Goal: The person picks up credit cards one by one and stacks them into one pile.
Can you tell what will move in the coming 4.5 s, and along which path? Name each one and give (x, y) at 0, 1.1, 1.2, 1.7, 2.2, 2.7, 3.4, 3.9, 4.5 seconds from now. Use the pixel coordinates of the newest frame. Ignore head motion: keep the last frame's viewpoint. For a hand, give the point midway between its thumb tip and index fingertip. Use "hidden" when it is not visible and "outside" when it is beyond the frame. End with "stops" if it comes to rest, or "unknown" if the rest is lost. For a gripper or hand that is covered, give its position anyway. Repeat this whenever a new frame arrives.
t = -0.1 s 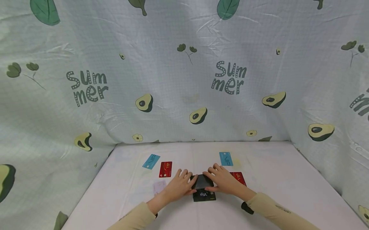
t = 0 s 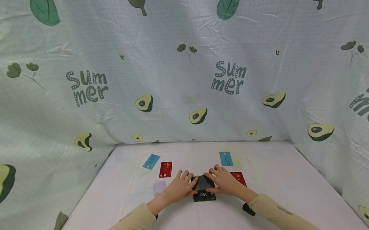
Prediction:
plain black credit card: (202, 183) (204, 191) stops
left hand: (195, 184) (196, 193) stops
right hand: (203, 183) (207, 191) (207, 192) (208, 194) stops

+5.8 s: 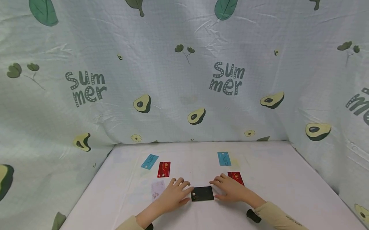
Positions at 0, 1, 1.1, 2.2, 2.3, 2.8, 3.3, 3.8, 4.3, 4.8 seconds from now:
left hand: (190, 195) (160, 197) (157, 193) (154, 191) (154, 191) (155, 193) (158, 197) (160, 193) stops
right hand: (209, 190) (193, 190) (189, 191) (165, 207) (163, 208) (164, 206) (167, 200) (168, 197) stops

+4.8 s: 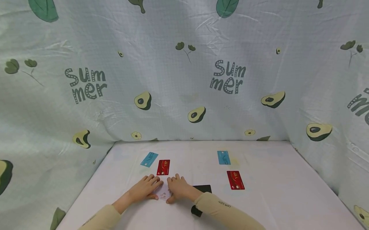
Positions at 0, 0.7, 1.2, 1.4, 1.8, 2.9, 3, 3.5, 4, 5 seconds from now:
pale lavender credit card: (163, 192) (163, 192) (162, 192) (163, 192) (163, 191) (173, 191) (174, 191) (182, 193) (188, 194) (198, 191)
left hand: (159, 190) (160, 191) (159, 191) (159, 191) (160, 191) (169, 191) (170, 191) (175, 193) (180, 195) (188, 193)
right hand: (166, 193) (164, 193) (164, 194) (165, 194) (166, 193) (175, 192) (176, 192) (185, 193) (190, 194) (201, 191)

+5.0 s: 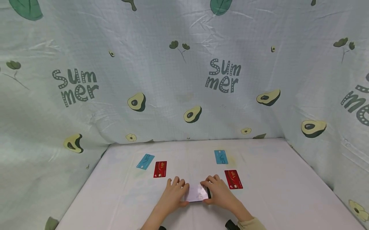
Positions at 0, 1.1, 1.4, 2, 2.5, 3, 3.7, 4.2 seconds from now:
right hand: (199, 193) (202, 194) (203, 194) (203, 193) (203, 193) (202, 194) (202, 193) (197, 186)

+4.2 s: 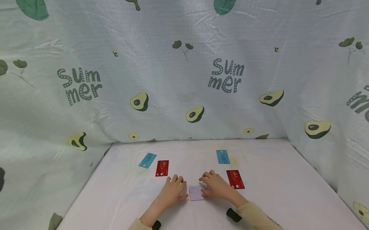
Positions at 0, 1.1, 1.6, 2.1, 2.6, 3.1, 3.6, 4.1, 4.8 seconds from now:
left hand: (184, 190) (163, 174) (165, 177) (164, 180) (160, 179) (159, 175) (160, 171) stops
right hand: (198, 186) (174, 167) (167, 165) (167, 168) (169, 172) (169, 173) (169, 170) stops

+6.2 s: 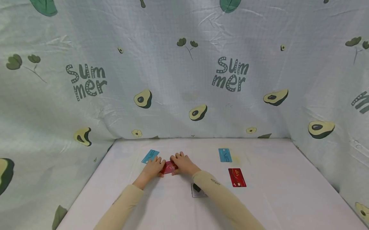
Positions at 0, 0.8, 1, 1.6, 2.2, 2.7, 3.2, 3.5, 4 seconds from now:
red VIP credit card: (169, 167) (169, 168) (170, 167) (175, 169) (179, 172) (184, 175) (190, 177) (193, 179) (199, 180)
left hand: (162, 170) (162, 169) (163, 169) (167, 172) (171, 174) (176, 178) (181, 179) (184, 181) (190, 182)
right hand: (169, 168) (171, 167) (172, 167) (176, 170) (181, 172) (186, 175) (191, 177) (194, 179) (200, 181)

